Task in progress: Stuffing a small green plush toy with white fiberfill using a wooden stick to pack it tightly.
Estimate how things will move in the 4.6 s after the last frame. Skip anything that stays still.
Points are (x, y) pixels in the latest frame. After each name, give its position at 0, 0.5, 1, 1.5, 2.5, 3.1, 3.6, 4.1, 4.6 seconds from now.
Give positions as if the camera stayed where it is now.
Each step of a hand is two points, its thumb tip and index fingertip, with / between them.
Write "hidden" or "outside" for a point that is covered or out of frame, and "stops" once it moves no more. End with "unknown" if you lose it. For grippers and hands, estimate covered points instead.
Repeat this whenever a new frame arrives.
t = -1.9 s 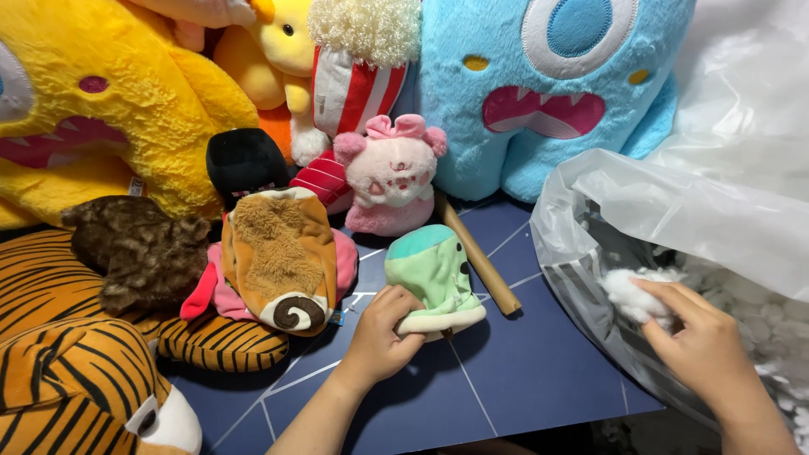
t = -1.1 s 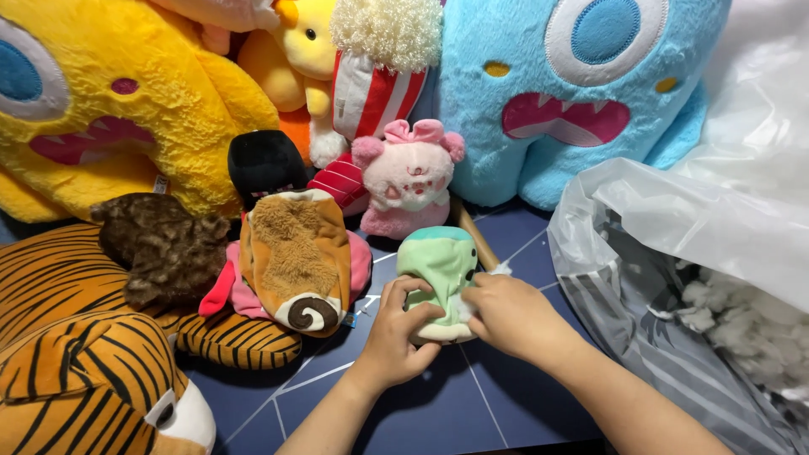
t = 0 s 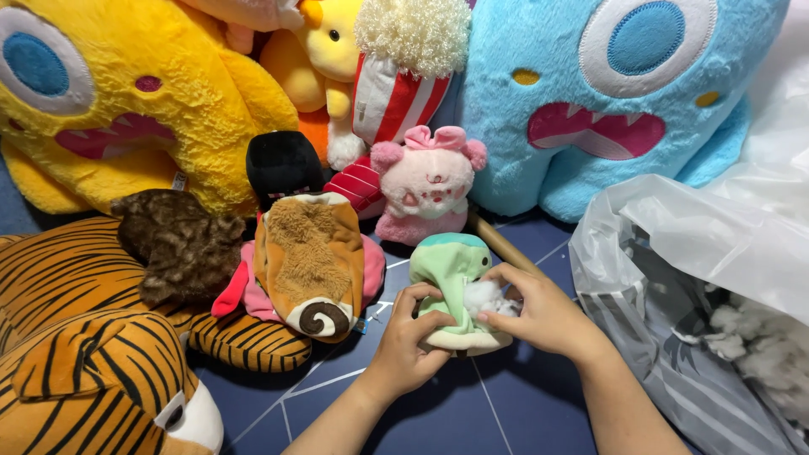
clump of white fiberfill: (487, 298) (465, 308) (468, 304) (461, 305) (467, 321) (479, 307) hidden hidden hidden
left hand: (452, 350)/(454, 328) (449, 355)/(455, 330) (449, 350)/(448, 327) (456, 352)/(457, 329) (465, 359)/(462, 339) (467, 357)/(461, 339) (462, 351)/(456, 331) (466, 353)/(456, 323) (452, 339)/(438, 309)
right hand: (485, 322)/(484, 289) (467, 323)/(463, 313) (479, 320)/(467, 286) (476, 321)/(470, 307) (472, 332)/(471, 339) (479, 323)/(470, 304) (472, 318)/(469, 314) (474, 337)/(478, 347) (475, 330)/(471, 335)

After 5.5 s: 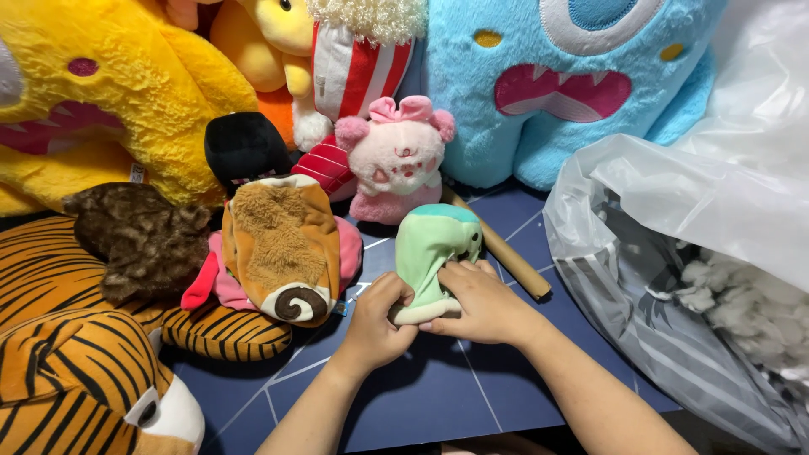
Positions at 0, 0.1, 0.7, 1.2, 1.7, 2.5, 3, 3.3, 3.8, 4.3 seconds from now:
wooden stick: (499, 246) (499, 246) (490, 242) (526, 265) (565, 307) (538, 316) (493, 304) (486, 291) (481, 312) (471, 340)
left hand: (418, 315)/(405, 309) (422, 316)/(403, 311) (421, 311)/(424, 295) (423, 318)/(425, 296) (424, 322)/(424, 294) (423, 323)/(426, 294) (414, 315)/(419, 302) (416, 321)/(424, 306) (420, 321)/(423, 303) (430, 326)/(441, 287)
right hand: (420, 330)/(440, 298) (423, 331)/(441, 292) (495, 289)/(486, 240) (554, 316)/(554, 273) (608, 343)/(606, 314) (582, 345)/(574, 318) (510, 324)/(506, 299) (505, 311)/(502, 288) (502, 344)/(492, 301) (479, 395)/(462, 345)

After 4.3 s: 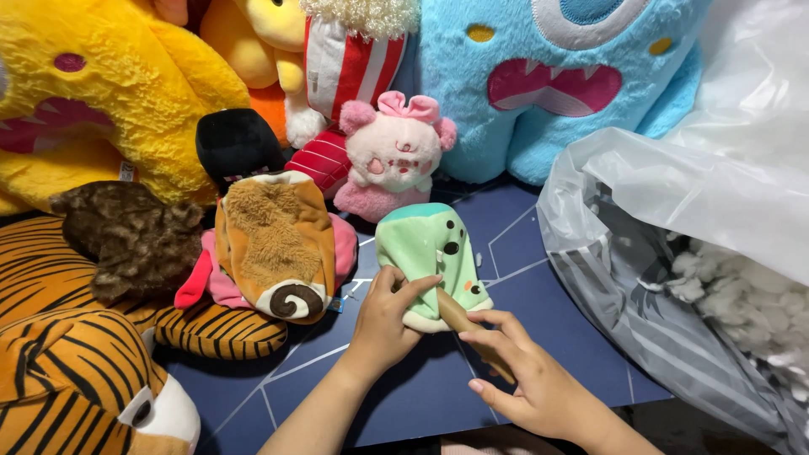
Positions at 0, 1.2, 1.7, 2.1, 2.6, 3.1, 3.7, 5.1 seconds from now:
small green plush toy: (429, 263) (425, 270) (432, 268) (421, 266) (417, 258) (412, 261) (430, 257) (430, 271)
wooden stick: (469, 331) (470, 326) (507, 336) (475, 319) (485, 326) (460, 304) (506, 325) (498, 331)
left hand: (428, 319)/(439, 280) (428, 329)/(415, 325) (421, 321)/(416, 315) (426, 325)/(419, 322) (409, 307)/(403, 295) (410, 319)/(408, 315) (411, 304)/(397, 294) (418, 316)/(404, 316)
right hand: (477, 385)/(460, 337) (453, 331)/(451, 321) (504, 352)/(501, 337) (459, 324)/(455, 309) (480, 345)/(478, 332) (441, 314)/(438, 297) (500, 332)/(498, 317) (482, 329)/(482, 317)

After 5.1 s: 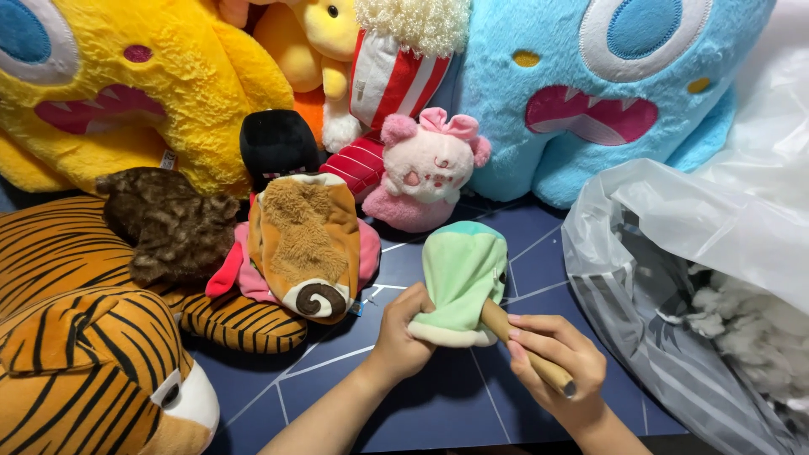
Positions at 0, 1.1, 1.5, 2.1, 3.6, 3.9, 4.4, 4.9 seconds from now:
small green plush toy: (461, 282) (460, 282) (462, 276) (455, 269) (453, 273) (452, 270) (465, 277) (468, 265)
wooden stick: (527, 349) (531, 343) (563, 357) (526, 310) (532, 348) (507, 314) (553, 333) (549, 337)
left hand: (445, 326)/(431, 324) (464, 348)/(461, 334) (447, 327)/(462, 273) (441, 324)/(454, 272) (433, 318)/(444, 263) (440, 321)/(451, 280) (437, 329)/(461, 295) (452, 315)/(427, 264)
right hand: (510, 345)/(512, 334) (513, 338)/(515, 329) (565, 371)/(569, 362) (516, 317)/(520, 304) (528, 369)/(531, 356) (493, 334)/(499, 316) (547, 334)/(545, 320) (548, 354)/(552, 339)

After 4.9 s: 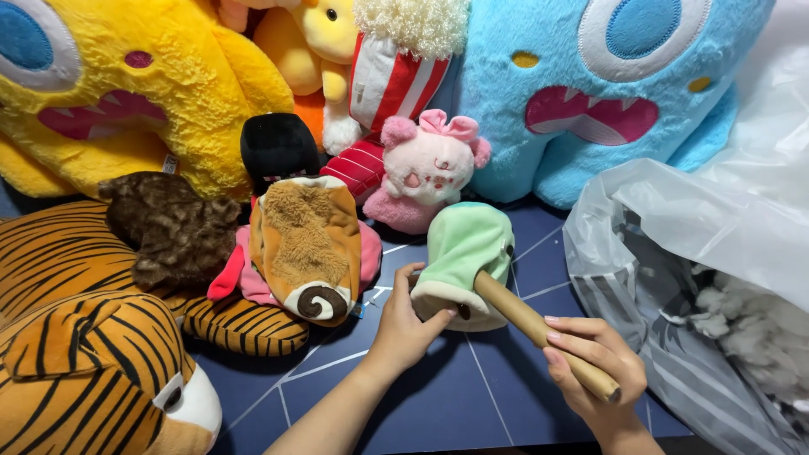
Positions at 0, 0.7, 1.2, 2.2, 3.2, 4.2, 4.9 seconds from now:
small green plush toy: (465, 265) (460, 277) (449, 275) (443, 270) (455, 276) (445, 277) (443, 279)
wooden stick: (546, 336) (553, 337) (528, 336) (542, 331) (529, 361) (603, 347) (525, 269)
left hand: (450, 315)/(425, 265) (454, 330)/(457, 295) (438, 332)/(453, 311) (436, 315)/(440, 291) (430, 322)/(445, 296) (432, 318)/(436, 311) (427, 316)/(435, 301)
right hand: (545, 353)/(550, 338) (551, 355)/(554, 342) (518, 349)/(518, 336) (545, 336)/(538, 327) (517, 373)/(519, 362) (683, 398)/(645, 366) (540, 313)/(542, 295)

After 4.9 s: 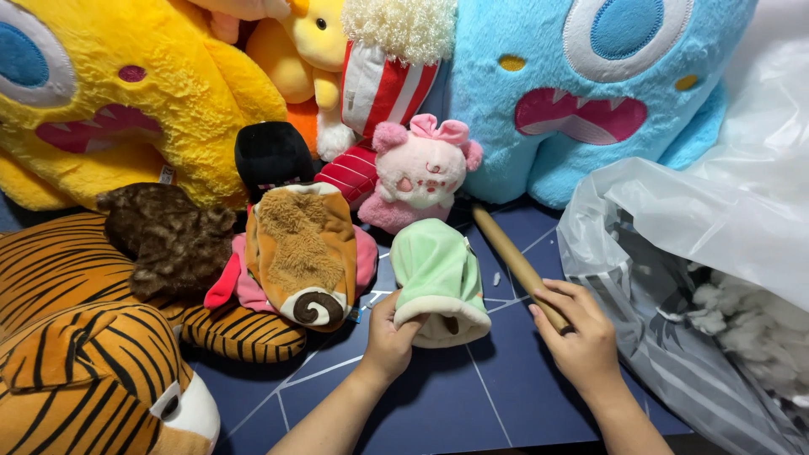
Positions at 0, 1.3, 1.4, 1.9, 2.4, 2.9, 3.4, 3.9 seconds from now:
wooden stick: (520, 268) (503, 279) stops
left hand: (424, 317)/(431, 302) (430, 322)/(442, 298) (433, 321)/(442, 301) (434, 322)/(443, 300) stops
right hand: (536, 312)/(538, 294) (675, 298)/(693, 278) (679, 302)/(695, 281) (687, 316)/(670, 291) (694, 295)/(753, 260) (702, 291)/(718, 280) (678, 291)/(702, 309) (676, 281)/(685, 265)

